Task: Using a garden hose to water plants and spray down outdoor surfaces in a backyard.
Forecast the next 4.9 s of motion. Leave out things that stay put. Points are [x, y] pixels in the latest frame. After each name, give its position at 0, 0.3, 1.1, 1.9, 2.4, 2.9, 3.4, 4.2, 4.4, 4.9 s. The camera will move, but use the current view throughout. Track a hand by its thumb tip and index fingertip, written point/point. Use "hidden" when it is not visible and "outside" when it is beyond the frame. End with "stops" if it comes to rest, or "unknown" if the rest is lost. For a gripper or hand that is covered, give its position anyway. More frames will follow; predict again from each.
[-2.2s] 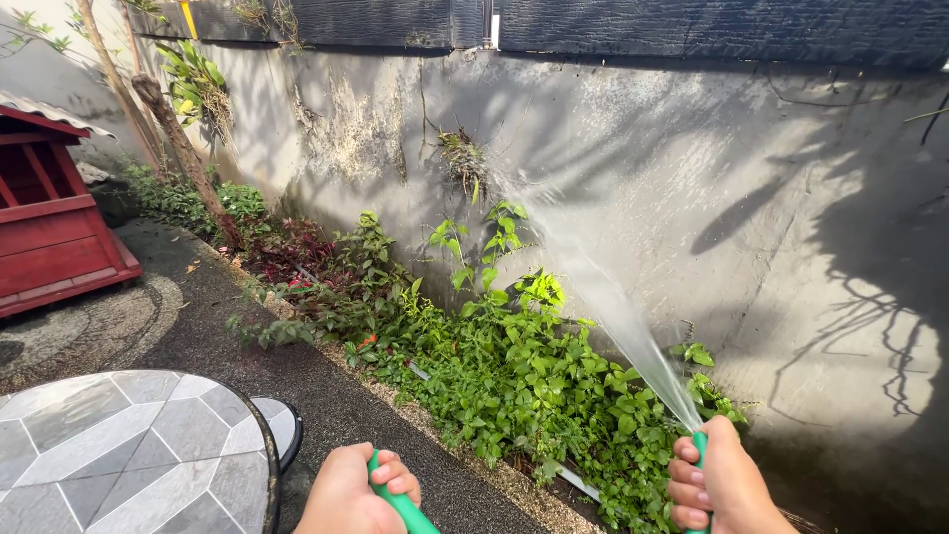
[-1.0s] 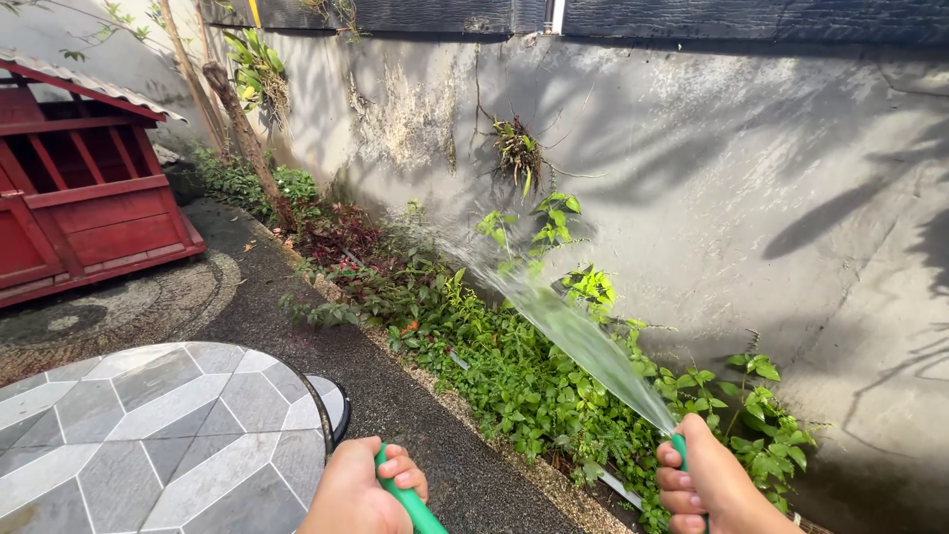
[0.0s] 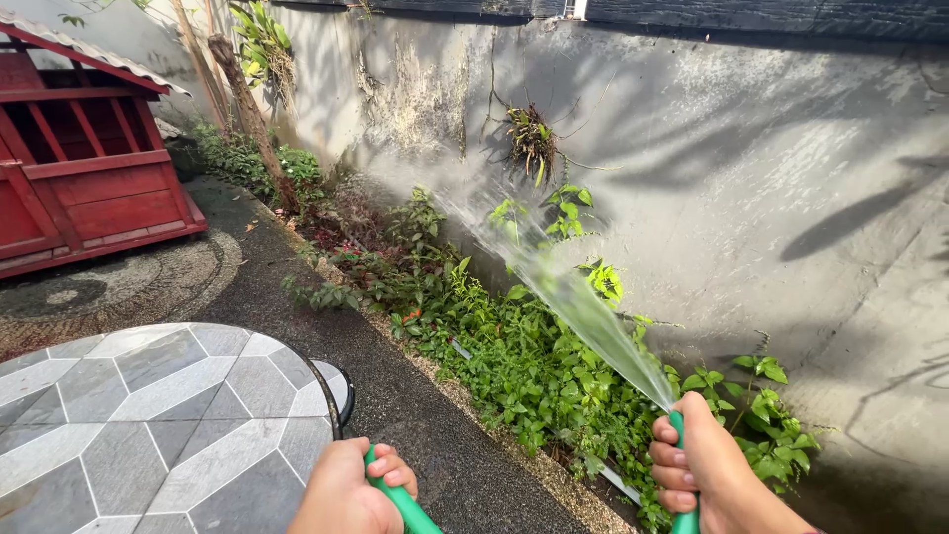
green garden hose: [415, 518] [426, 522] [460, 531] [443, 423] [437, 365] [401, 335] [378, 279] [335, 218] [333, 213] [315, 198]
left hand: [366, 446]/[369, 449] [378, 447]/[384, 452] [424, 444]/[432, 458] [412, 345]/[420, 352] [408, 334]/[406, 330] [387, 330]/[379, 328] [361, 275]/[354, 274] [315, 202]/[314, 200] [315, 201]/[314, 199] [289, 182]/[289, 181]
right hand: [670, 407]/[673, 436] [683, 424]/[686, 455] [717, 467]/[717, 502] [640, 345]/[641, 368] [571, 275]/[572, 288] [521, 252]/[523, 261] [478, 213]/[479, 219] [424, 179]/[424, 182] [421, 176]/[419, 180] [394, 168]/[393, 171]

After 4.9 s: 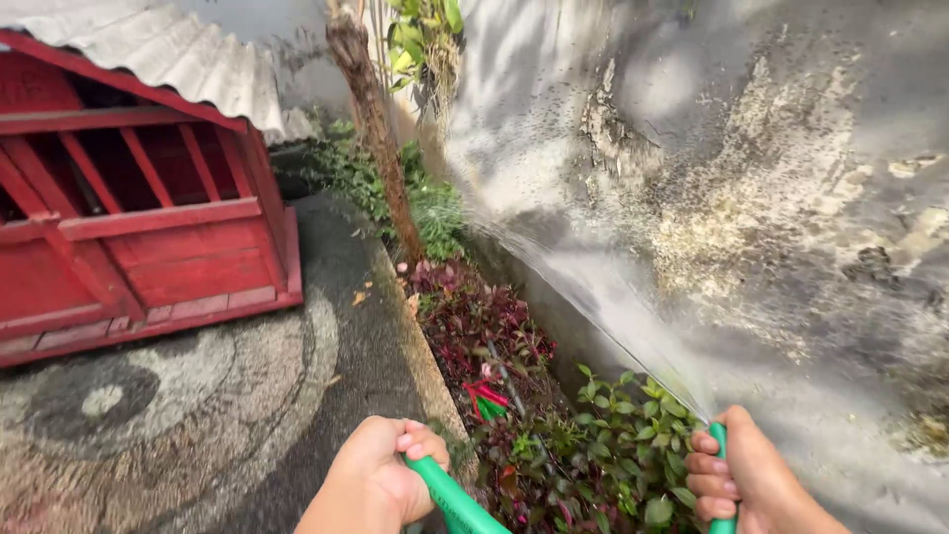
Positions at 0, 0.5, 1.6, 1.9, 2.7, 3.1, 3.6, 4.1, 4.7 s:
green garden hose: [474, 516] [485, 363] [453, 401] [462, 482] outside outside [499, 421] [483, 413] [470, 454]
left hand: [413, 425]/[412, 425] [366, 247]/[353, 243] [316, 299]/[310, 297] [315, 349]/[314, 347] [335, 393]/[333, 397] [311, 382]/[321, 383] [306, 325]/[339, 335] [317, 309]/[337, 316] [345, 329]/[355, 329]
right hand: [710, 421]/[715, 447] [595, 276]/[589, 291] [567, 290]/[561, 304] [598, 349]/[588, 373] [656, 432]/[644, 464] [660, 404]/[640, 439] [662, 310]/[651, 339] [644, 280]/[629, 308] [614, 288]/[598, 323]

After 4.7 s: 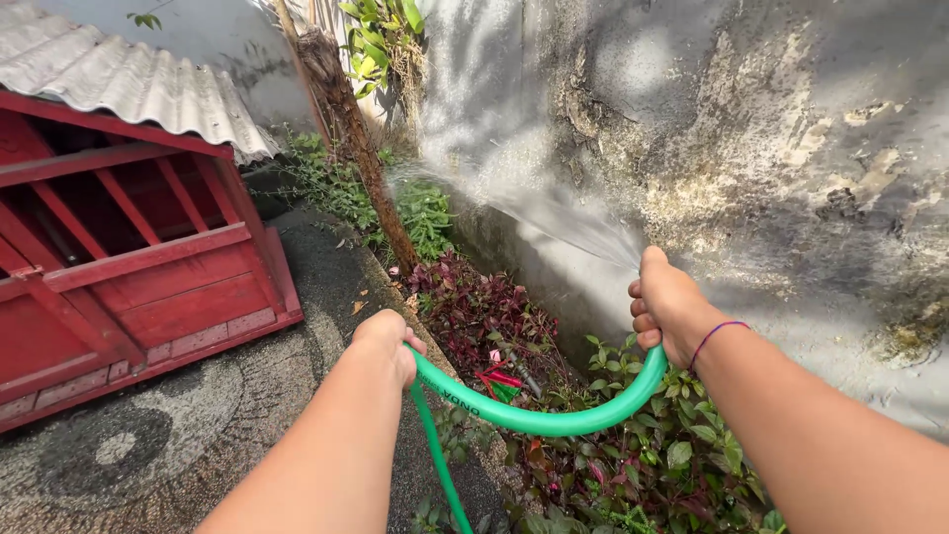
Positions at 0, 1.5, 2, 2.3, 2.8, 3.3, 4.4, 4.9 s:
green garden hose: [537, 423] [532, 450] [527, 426] [528, 417] stops
left hand: [393, 329]/[402, 328] [384, 325]/[389, 323] [371, 316]/[374, 311] [373, 312]/[376, 306] [373, 311]/[375, 305] [366, 308]/[374, 305] [375, 298]/[377, 305] [371, 305]/[376, 307]
right hand: [648, 256]/[638, 289] [649, 277]/[638, 306] [664, 248]/[648, 274] [671, 228]/[654, 256] [668, 229]/[653, 255] [664, 221]/[649, 247] [672, 226]/[656, 253] [671, 230]/[655, 255]

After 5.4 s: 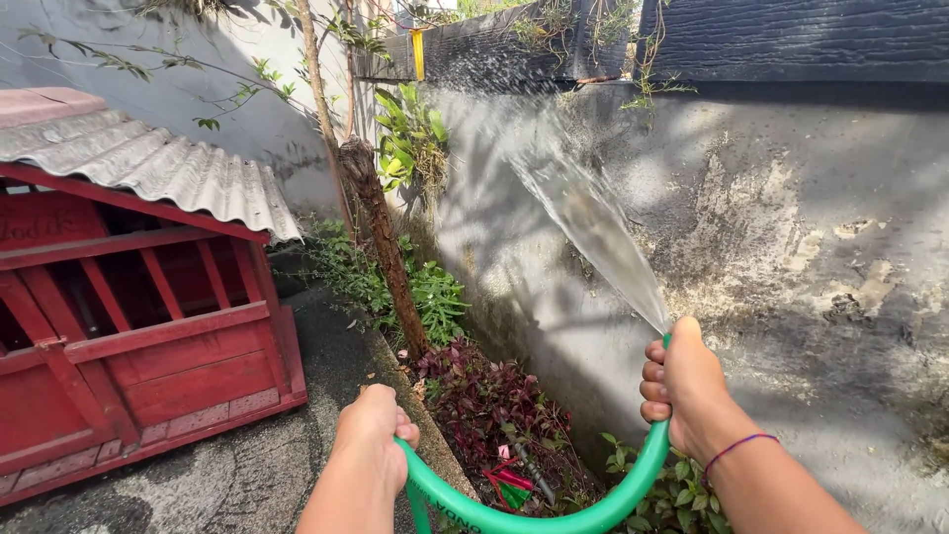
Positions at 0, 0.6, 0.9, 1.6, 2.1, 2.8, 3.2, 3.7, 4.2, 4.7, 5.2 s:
green garden hose: [541, 528] outside outside outside outside outside outside outside outside outside outside
left hand: [385, 396]/[388, 399] [389, 395]/[393, 398] [395, 404]/[398, 404] [392, 415]/[395, 413] [394, 418]/[399, 416] [394, 421]/[397, 415] [401, 421]/[403, 415] [404, 415]/[404, 413] [407, 414]/[411, 416] [410, 416]/[415, 418] [419, 415]/[423, 426]
right hand: [676, 329]/[661, 353] [667, 342]/[655, 368] [665, 364]/[654, 393] [653, 356]/[645, 387] [651, 362]/[645, 392] [651, 335]/[642, 364] [660, 338]/[652, 368] [666, 342]/[657, 375] [665, 369]/[659, 400] [663, 378]/[659, 408] [668, 398]/[664, 427]

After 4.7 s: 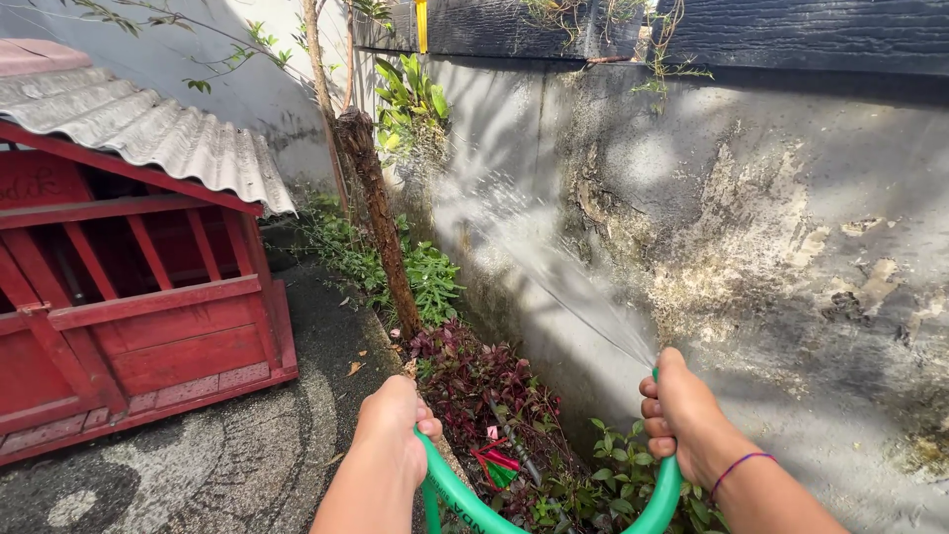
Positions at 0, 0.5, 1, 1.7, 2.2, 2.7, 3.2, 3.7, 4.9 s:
green garden hose: [492, 524] [491, 528] outside outside outside outside outside outside outside
left hand: [407, 391]/[412, 393] [416, 390]/[420, 401] [450, 415]/[454, 419] [581, 496]/[583, 497] [555, 484]/[559, 488] [464, 432]/[466, 428] [452, 408]/[454, 407] [474, 410]/[477, 411] [485, 420]/[487, 420]
right hand: [659, 361]/[654, 390] [663, 381]/[656, 409] [690, 440]/[690, 476] outside outside [713, 486]/[706, 532] [706, 402]/[704, 437] [739, 404]/[737, 442] [726, 440]/[725, 480]

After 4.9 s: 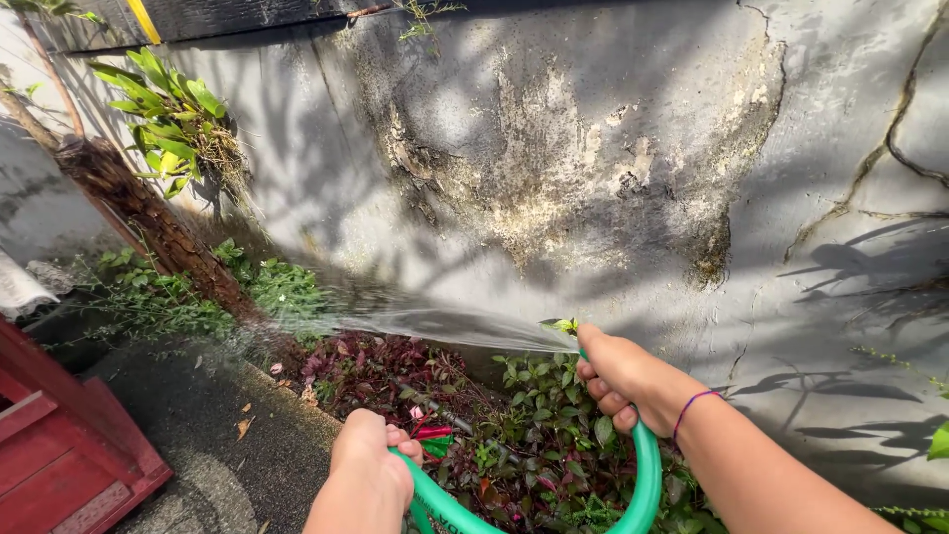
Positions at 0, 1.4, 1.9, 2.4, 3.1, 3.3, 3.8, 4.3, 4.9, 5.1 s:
green garden hose: [474, 527] outside outside outside outside outside outside outside hidden hidden
left hand: [380, 423]/[381, 423] [363, 437]/[364, 441] [335, 465]/[335, 467] [359, 463]/[356, 466] [442, 525]/[450, 530] outside outside outside outside unknown
right hand: [582, 340]/[590, 373] [583, 328]/[589, 358] [587, 298]/[586, 335] [625, 307]/[628, 342] [711, 417]/[729, 468] [779, 445]/[799, 501] outside unknown

